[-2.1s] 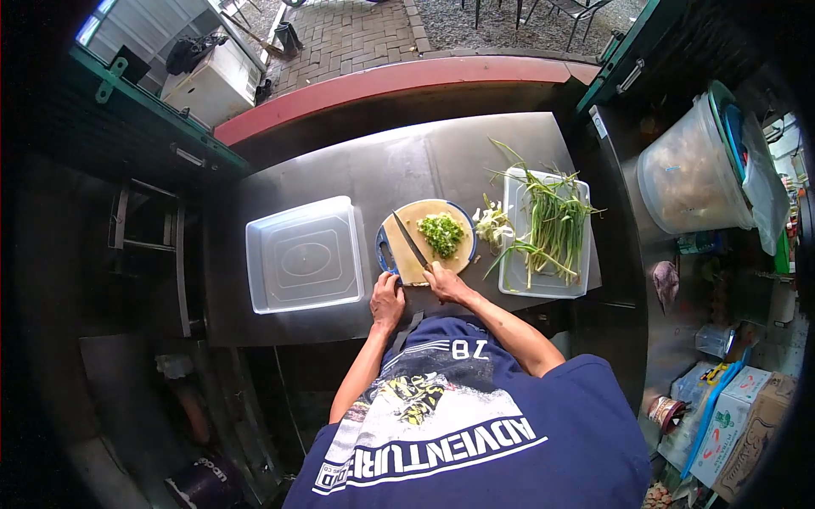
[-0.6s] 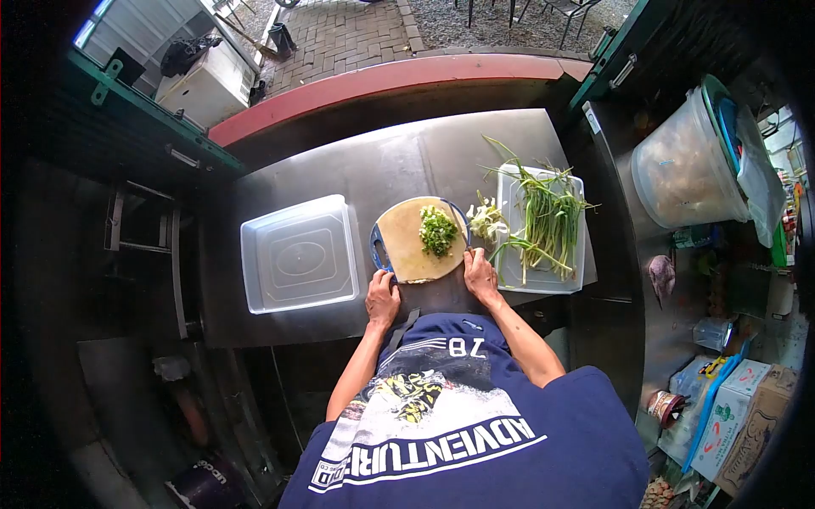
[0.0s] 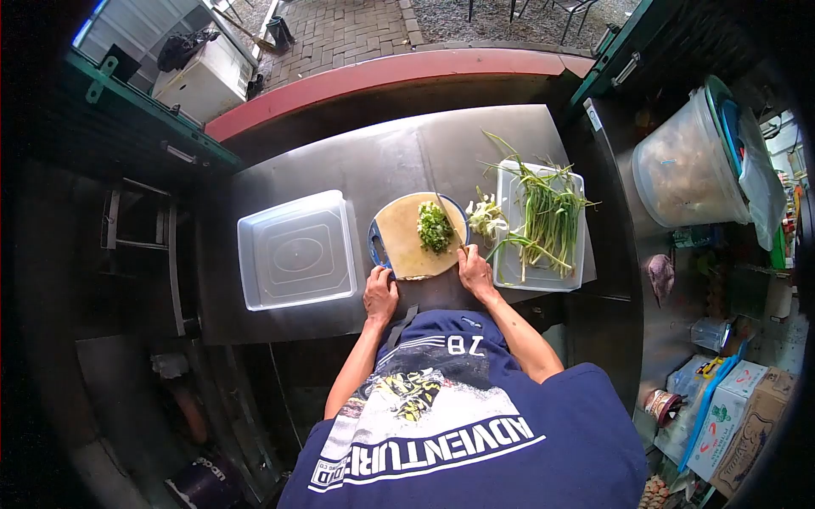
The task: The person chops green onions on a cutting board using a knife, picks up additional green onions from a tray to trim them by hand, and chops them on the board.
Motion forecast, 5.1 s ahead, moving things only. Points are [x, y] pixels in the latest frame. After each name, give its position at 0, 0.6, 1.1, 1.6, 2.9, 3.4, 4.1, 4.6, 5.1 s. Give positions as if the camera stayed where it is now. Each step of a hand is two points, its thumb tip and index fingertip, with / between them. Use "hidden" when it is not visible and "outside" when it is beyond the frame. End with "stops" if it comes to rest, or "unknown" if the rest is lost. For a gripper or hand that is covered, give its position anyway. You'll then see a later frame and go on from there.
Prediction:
kitchen knife with wooden handle: [455, 230] [452, 231] [436, 234] stops
long leafy green onion: hidden hidden hidden hidden [538, 218] [449, 246] [393, 246] [371, 245] [339, 251]
left hand: [393, 282]/[390, 270] [396, 281]/[390, 270] [395, 281]/[390, 269] [395, 281]/[390, 270] [398, 279]/[392, 271] [442, 252]/[446, 242] [380, 238]/[390, 235] [353, 239]/[362, 234] [317, 250]/[324, 243]
right hand: [460, 250]/[469, 249] [458, 263]/[470, 257] [524, 250]/[527, 249] [542, 251]/[544, 244] [539, 223]/[537, 217] [457, 245]/[452, 240] [444, 255]/[439, 251] [445, 257]/[440, 250] [487, 234]/[477, 233]

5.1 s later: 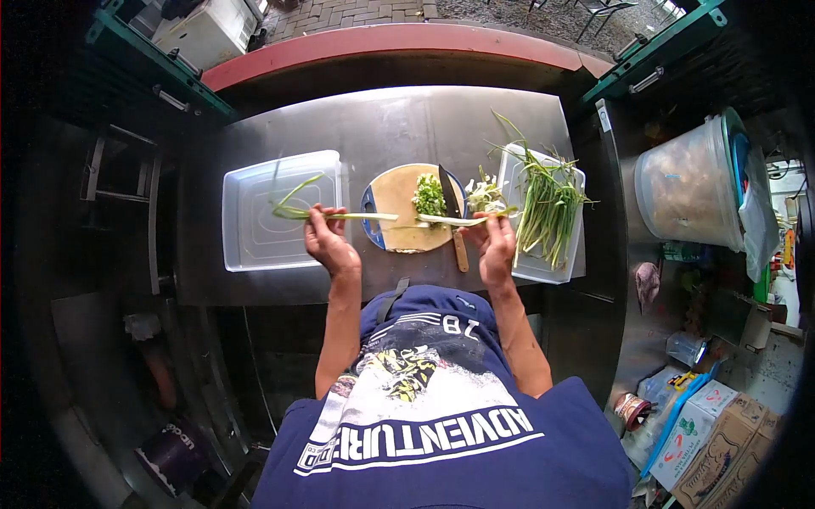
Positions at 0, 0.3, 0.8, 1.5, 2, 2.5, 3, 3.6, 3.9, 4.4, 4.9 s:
long leafy green onion: [334, 215] [337, 222] [379, 232] [377, 236] [337, 233] [387, 239] [424, 230] [530, 225] [521, 237] hidden hidden
pale green onion outer layer: [466, 221] [495, 223] [482, 219] stops
thin green onion stalk: hidden hidden hidden hidden hidden hidden hidden hidden [520, 214] [418, 229] [392, 230]
left hand: [311, 212]/[319, 205] [318, 210]/[328, 200] [375, 220]/[385, 207] [370, 219]/[387, 222] [324, 221]/[340, 216] [384, 221]/[398, 217] [422, 242]/[422, 216] [422, 260]/[425, 248] [423, 258]/[425, 247] [410, 236]/[409, 229] [389, 235]/[394, 233]
right hand: [493, 216]/[483, 213] [507, 207]/[502, 210] [446, 205]/[446, 199] [420, 207]/[412, 213] [471, 198]/[462, 201] [461, 210]/[452, 210] [432, 225]/[426, 224] [542, 206]/[538, 211] [526, 202]/[522, 204] [433, 203]/[427, 207] [454, 236]/[464, 222]

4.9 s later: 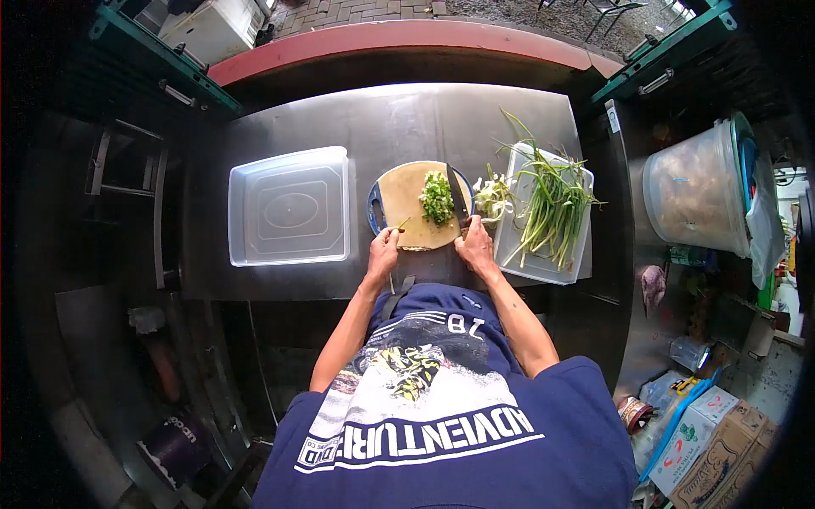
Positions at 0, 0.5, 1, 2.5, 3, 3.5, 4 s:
kitchen knife with wooden handle: [460, 210] [441, 237] [430, 250] [439, 238] [453, 217] [487, 206] [487, 192]
thin green onion stalk: [399, 228] [394, 238] [391, 242] [428, 246] [432, 243] [413, 226] [387, 224]
left hand: [396, 232]/[401, 230] [397, 232]/[400, 222] [397, 236]/[401, 217] [434, 243]/[432, 240] [437, 246]/[435, 240] [423, 238]/[419, 218] [395, 226]/[391, 225]
right hand: [461, 234]/[472, 221] [455, 250]/[459, 240] [451, 264]/[452, 253] [454, 247]/[459, 240] [441, 241]/[443, 245] [478, 217]/[480, 218] [494, 219]/[495, 221]

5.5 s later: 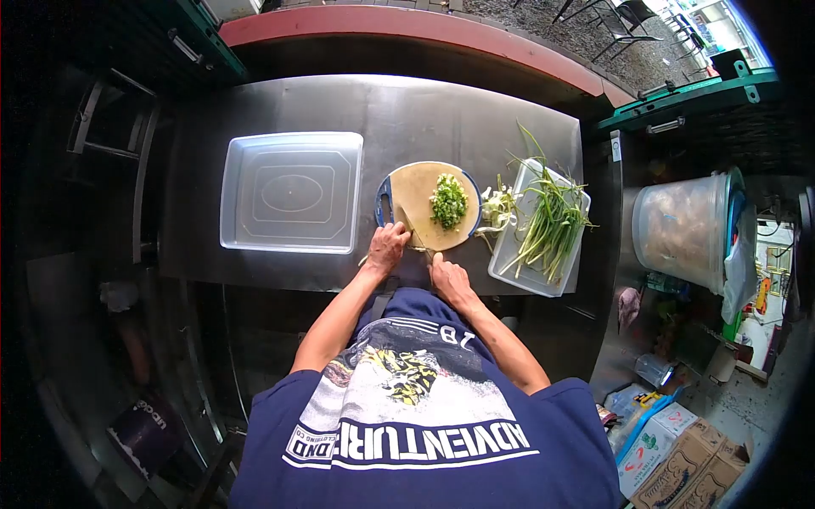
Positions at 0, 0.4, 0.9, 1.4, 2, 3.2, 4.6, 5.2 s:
kitchen knife with wooden handle: [420, 239] [410, 218] [416, 238] [410, 225] [408, 226] [410, 233] [409, 230] [404, 224]
right hand: [430, 266]/[439, 265] [422, 246]/[427, 243] [425, 265]/[436, 264] [420, 252]/[429, 252] [421, 258]/[426, 255] [422, 264]/[428, 261] [423, 261]/[428, 256] [418, 259]/[424, 247]

